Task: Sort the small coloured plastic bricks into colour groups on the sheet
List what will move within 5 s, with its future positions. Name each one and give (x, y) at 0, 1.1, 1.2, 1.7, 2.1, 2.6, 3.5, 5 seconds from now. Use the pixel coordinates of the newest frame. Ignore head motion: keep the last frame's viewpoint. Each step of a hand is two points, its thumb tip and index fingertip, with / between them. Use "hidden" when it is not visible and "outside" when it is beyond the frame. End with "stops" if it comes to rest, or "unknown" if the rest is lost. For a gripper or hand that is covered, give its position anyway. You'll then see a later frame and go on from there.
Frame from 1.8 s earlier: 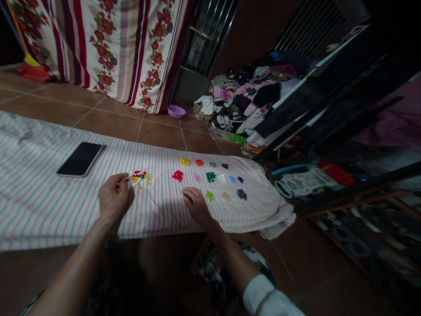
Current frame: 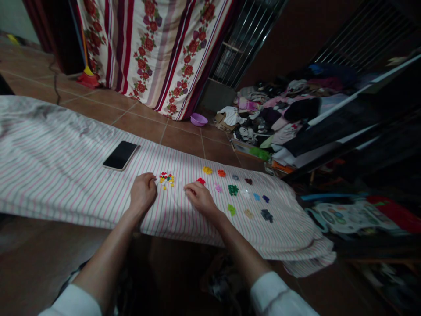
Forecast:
small yellow brick: hidden (193, 175) (201, 172) (212, 170) (211, 169) (210, 168) hidden hidden
small yellow brick: hidden hidden hidden hidden hidden hidden (171, 180) (187, 169)
right hand: (188, 191)/(183, 191) (194, 178)/(193, 177) (202, 175)/(201, 173) (213, 171)/(211, 170) (212, 170)/(210, 169) (213, 170)/(210, 168) (175, 182)/(171, 181) (189, 172)/(186, 171)

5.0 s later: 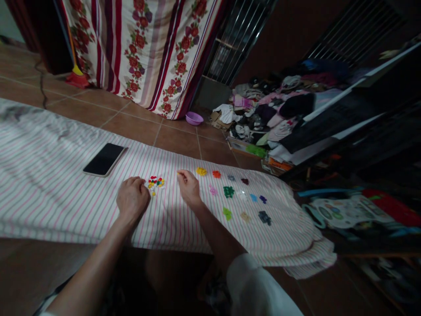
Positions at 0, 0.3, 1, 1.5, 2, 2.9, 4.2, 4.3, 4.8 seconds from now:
small yellow brick: (178, 172) (200, 169) (204, 169) hidden hidden hidden hidden hidden hidden
small yellow brick: hidden hidden hidden hidden hidden (162, 182) (205, 173) (203, 175) hidden
right hand: (180, 175)/(177, 174) (201, 170)/(198, 168) (207, 170)/(202, 167) (207, 172)/(201, 169) (175, 177)/(169, 175) (163, 184)/(162, 184) (204, 177)/(203, 173) stops

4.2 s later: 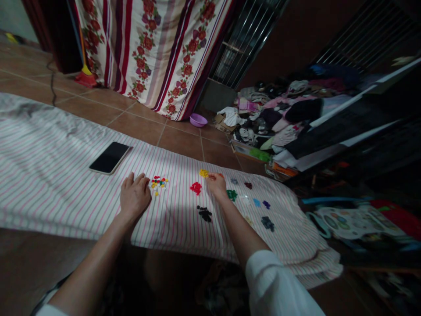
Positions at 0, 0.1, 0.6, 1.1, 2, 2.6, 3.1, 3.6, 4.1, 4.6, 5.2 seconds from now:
small yellow brick: hidden hidden hidden hidden (166, 180) (186, 172) (205, 168) (203, 170) (202, 170) hidden hidden
right hand: (207, 179)/(206, 176) (207, 181)/(205, 177) (206, 181)/(204, 178) (193, 180)/(187, 178) (169, 182)/(167, 182) (188, 174)/(186, 172) (206, 168)/(204, 167) (204, 169)/(201, 169) (204, 167)/(200, 167) (169, 180)/(163, 180) (154, 185)/(150, 185)

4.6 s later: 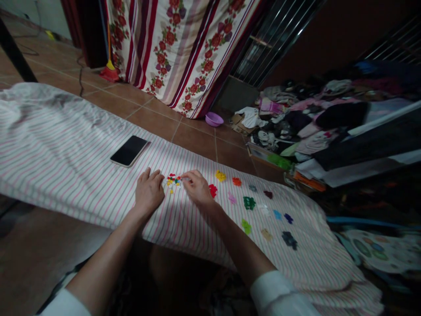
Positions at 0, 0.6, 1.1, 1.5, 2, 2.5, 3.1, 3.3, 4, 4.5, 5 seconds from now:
small yellow brick: hidden hidden (168, 181) (174, 180) (214, 171) (222, 172) hidden hidden hidden hidden hidden
small yellow brick: hidden hidden hidden hidden hidden hidden hidden hidden hidden (177, 179) (203, 176)
right hand: (185, 180)/(180, 179) (170, 183)/(165, 182) (169, 182)/(166, 183) (176, 180)/(173, 181) (216, 173)/(213, 172) (224, 172)/(222, 172) (223, 173)/(219, 172) (215, 173)/(210, 171) (179, 185)/(176, 184) (181, 182)/(177, 181) (205, 176)/(201, 175)

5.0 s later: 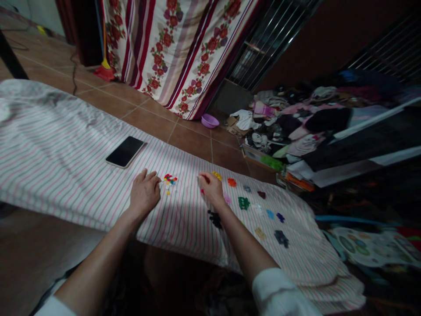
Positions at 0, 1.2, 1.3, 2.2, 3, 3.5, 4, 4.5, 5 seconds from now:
small yellow brick: (199, 176) (215, 173) (216, 174) hidden hidden hidden hidden hidden hidden
small light blue brick: (174, 183) (174, 183) (174, 183) (174, 183) (174, 183) (172, 181) (180, 184) (241, 196) (278, 214)
right hand: (201, 177)/(197, 176) (217, 174)/(212, 172) (218, 173)/(212, 171) (212, 175)/(207, 172) (176, 184)/(171, 183) (178, 184)/(171, 181) (185, 188)/(179, 184) (245, 202)/(240, 197) (281, 219)/(276, 215)

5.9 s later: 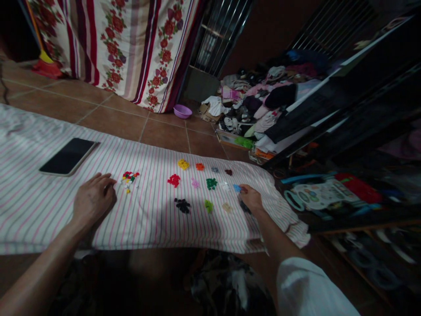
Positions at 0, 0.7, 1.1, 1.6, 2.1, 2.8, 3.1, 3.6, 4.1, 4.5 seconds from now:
small dark green brick: (132, 178) (132, 178) (132, 178) (132, 178) (132, 178) (132, 176) (132, 175) (151, 180) (210, 180) (214, 178)
right hand: (243, 192)/(238, 187) (245, 190)/(242, 187) (230, 180)/(226, 177) (159, 180)/(152, 179) (135, 179)/(127, 178) (134, 179)/(129, 180) (138, 177)/(133, 177) (155, 184)/(147, 183) (212, 182)/(208, 179) (217, 179)/(213, 177)

